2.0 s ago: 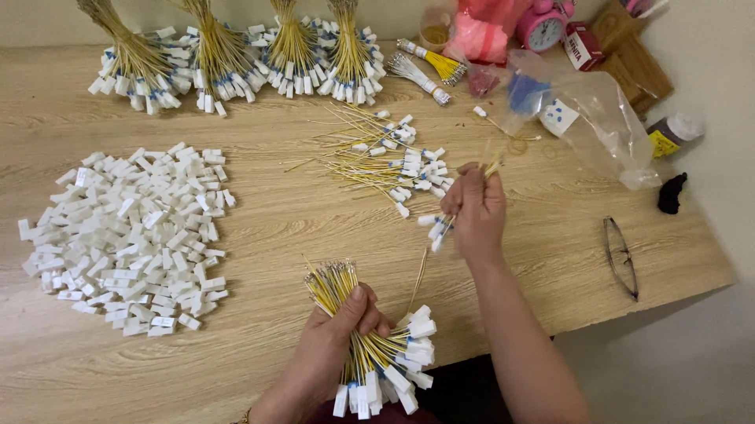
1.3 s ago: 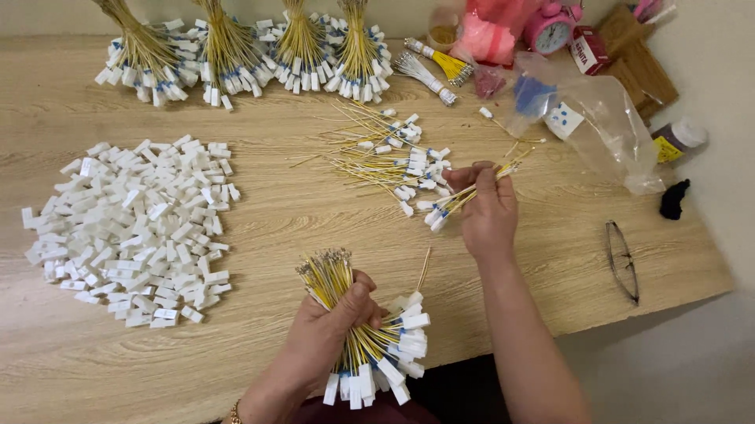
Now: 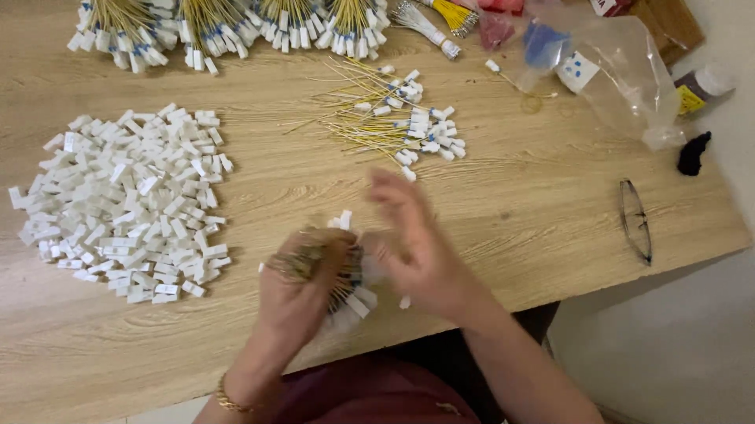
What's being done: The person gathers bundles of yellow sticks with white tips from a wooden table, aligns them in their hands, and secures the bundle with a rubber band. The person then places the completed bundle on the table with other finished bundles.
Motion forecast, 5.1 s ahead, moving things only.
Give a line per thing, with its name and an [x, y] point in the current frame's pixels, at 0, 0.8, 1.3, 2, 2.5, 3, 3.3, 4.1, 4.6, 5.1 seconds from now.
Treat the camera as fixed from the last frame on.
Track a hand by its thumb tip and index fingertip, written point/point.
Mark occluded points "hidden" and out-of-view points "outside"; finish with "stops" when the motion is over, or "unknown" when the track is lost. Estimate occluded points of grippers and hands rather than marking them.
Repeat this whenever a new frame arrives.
large bundle of yellow sticks with white tips: [328, 273] [318, 279] [306, 261] [318, 251] [344, 273] [361, 305] [362, 307] [350, 291] [343, 293] [313, 292]
small bunch of yellow sticks with white tips: [380, 85] [380, 85] [375, 86] [416, 82] [462, 56] [472, 168] [474, 168] [452, 179] hidden hidden
small bunch of yellow sticks with white tips: hidden hidden hidden hidden hidden [404, 126] [404, 126] [404, 126] [404, 126] [387, 127]
left hand: [341, 248]/[351, 239] [311, 233]/[320, 249] [302, 240]/[321, 273] [317, 229]/[330, 261] [344, 248]/[353, 279] [362, 258]/[365, 296] [364, 260]/[365, 299] [359, 250]/[370, 253] [365, 257]/[372, 227] [305, 244]/[321, 270]
right hand: [370, 241]/[365, 197] [444, 194]/[445, 195] [382, 108]/[374, 63] [399, 76]/[406, 78] [451, 42]/[451, 53] [480, 145]/[464, 153] [487, 141]/[478, 144] [444, 147]/[433, 161] [374, 278]/[343, 193] [355, 128]/[342, 121]

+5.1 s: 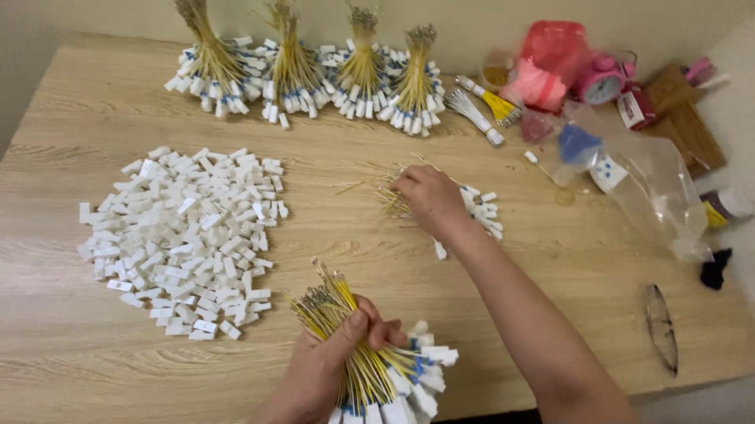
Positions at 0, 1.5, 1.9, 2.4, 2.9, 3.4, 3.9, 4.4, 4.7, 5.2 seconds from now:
large bundle of yellow sticks with white tips: [366, 359] [373, 349] [384, 369] [391, 373] [397, 379] [401, 383] [401, 380] [403, 381] [399, 374] [398, 371]
small bunch of yellow sticks with white tips: [431, 198] [436, 198] [439, 208] [496, 161] [552, 160] [533, 215] [533, 217] [535, 215] [540, 212] [544, 232]
left hand: [365, 310]/[374, 337] [380, 319]/[386, 324] [393, 338]/[399, 345] [403, 346]/[407, 351] [406, 349]/[412, 350] [411, 354]/[417, 355] [407, 347]/[415, 348] [410, 350]/[416, 351] [406, 340]/[413, 340] [407, 332]/[410, 350]
right hand: [403, 195]/[392, 186] [416, 199]/[438, 180] [423, 217]/[442, 205] [492, 152]/[493, 173] [543, 149]/[535, 165] [533, 194]/[530, 193] [561, 188]/[545, 191] [556, 182]/[541, 191] [560, 189]/[545, 182] [570, 196]/[550, 201]

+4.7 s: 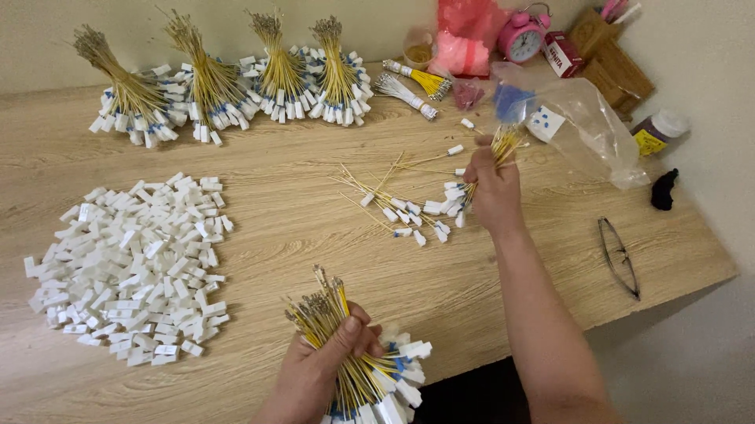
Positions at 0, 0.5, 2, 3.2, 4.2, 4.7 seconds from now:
large bundle of yellow sticks with white tips: [354, 356] [351, 353] [341, 321] [318, 322] [322, 336] [304, 321]
small bunch of yellow sticks with white tips: [479, 174] [486, 193] [406, 238] hidden hidden hidden
small bunch of yellow sticks with white tips: [396, 207] [396, 207] [396, 207] [396, 207] [398, 202] [401, 163]
left hand: [356, 322]/[364, 321] [353, 314]/[362, 331] [364, 295]/[360, 306] [316, 287]/[331, 279] [313, 297]/[325, 291] [276, 280]/[290, 280]
right hand: [485, 147]/[474, 143] [496, 152]/[480, 161] [414, 204]/[403, 204] [375, 193]/[371, 178] [366, 162]/[396, 175] [393, 134]/[391, 147]

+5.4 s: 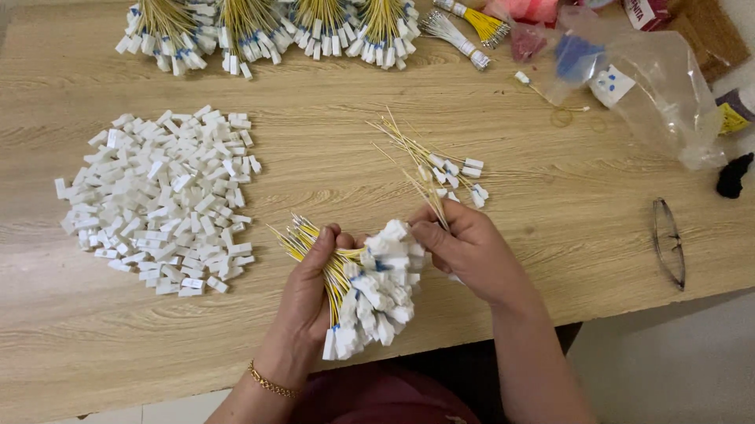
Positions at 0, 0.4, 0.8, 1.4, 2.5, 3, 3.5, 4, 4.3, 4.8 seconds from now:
large bundle of yellow sticks with white tips: [352, 277] [356, 279] [357, 279] [356, 279] [362, 286] [362, 283] [363, 287] [367, 304] [356, 293] [359, 291]
small bunch of yellow sticks with white tips: [439, 218] [473, 236] [482, 252] [475, 246] [543, 232] [444, 252] [416, 263] [445, 163] [427, 161] [446, 153]
left hand: [329, 232]/[340, 228] [341, 229]/[351, 225] [346, 234]/[351, 233] [352, 232]/[356, 238] [361, 243]/[362, 230] [362, 240]/[380, 236] [359, 243]/[366, 230] [355, 249]/[361, 249] [343, 240]/[350, 239] [349, 239]/[354, 239]
right hand: [415, 226]/[411, 227] [443, 255]/[447, 245] [449, 265]/[451, 267] [452, 255]/[466, 265] [518, 203]/[514, 221] [416, 251]/[412, 245] [403, 272]/[395, 260] [434, 152]/[440, 155] [402, 161]/[427, 162] [437, 142]/[452, 150]

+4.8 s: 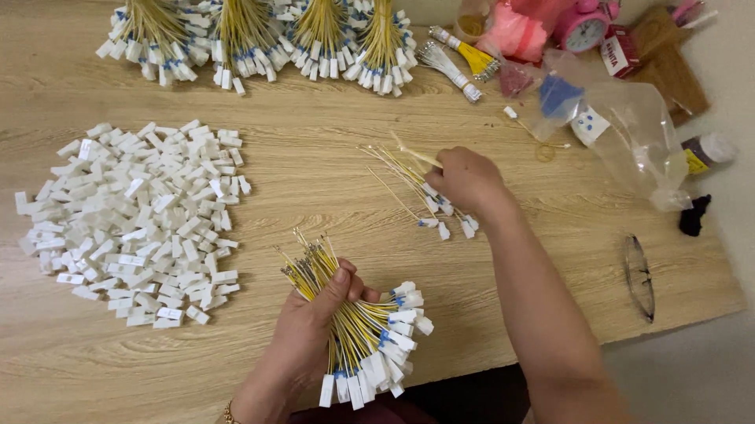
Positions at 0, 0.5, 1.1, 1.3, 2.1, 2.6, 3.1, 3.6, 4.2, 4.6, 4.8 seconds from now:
large bundle of yellow sticks with white tips: [354, 327] [360, 333] [372, 347] [375, 347] [372, 351] [370, 353] [377, 353] stops
small bunch of yellow sticks with white tips: [439, 183] [419, 197] [442, 195] [440, 196] [426, 207] [429, 204] [449, 193] [480, 167] [461, 180] [450, 182] [457, 180]
left hand: [346, 272]/[350, 271] [353, 278]/[357, 278] [367, 289]/[369, 292] [372, 289]/[376, 293] [370, 294]/[372, 298] [366, 298]/[369, 299] [374, 297]/[378, 296] [379, 294]/[381, 298] [377, 298]/[381, 300] stops
right hand: [431, 172]/[444, 180] [407, 193]/[417, 185] [433, 177]/[442, 174] [408, 191]/[428, 184] [412, 205]/[422, 194] [417, 197]/[427, 195] [430, 167]/[432, 165] [478, 141]/[466, 161] [472, 143]/[456, 152] [454, 148]/[451, 151] [471, 141]/[457, 150]

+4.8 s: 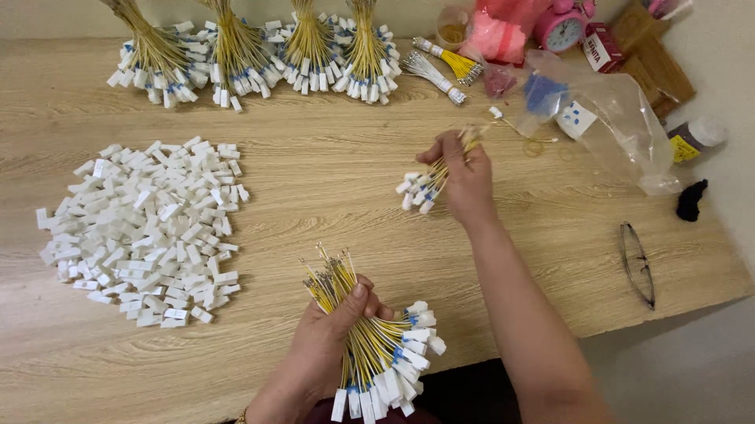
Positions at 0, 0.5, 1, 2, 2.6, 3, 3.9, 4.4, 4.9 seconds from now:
large bundle of yellow sticks with white tips: [368, 339] [367, 338] [366, 335] [341, 297] [347, 307] [350, 310] stops
small bunch of yellow sticks with white tips: [439, 173] [438, 171] [439, 171] [435, 237] [435, 251] [428, 255] [436, 256] [435, 257] [439, 244]
left hand: [363, 288]/[367, 286] [361, 287]/[366, 287] [362, 284]/[366, 284] [363, 256]/[367, 252] [377, 264]/[380, 262] [384, 285]/[382, 276] [380, 278]/[373, 298] [376, 262]/[374, 274] [366, 261]/[369, 255]
right hand: [448, 135]/[437, 145] [439, 135]/[432, 141] [449, 132]/[440, 136] [460, 217]/[441, 216] [464, 228]/[446, 232] [449, 227]/[430, 228] [442, 232]/[421, 232] [447, 231]/[427, 232] [469, 196]/[452, 194]

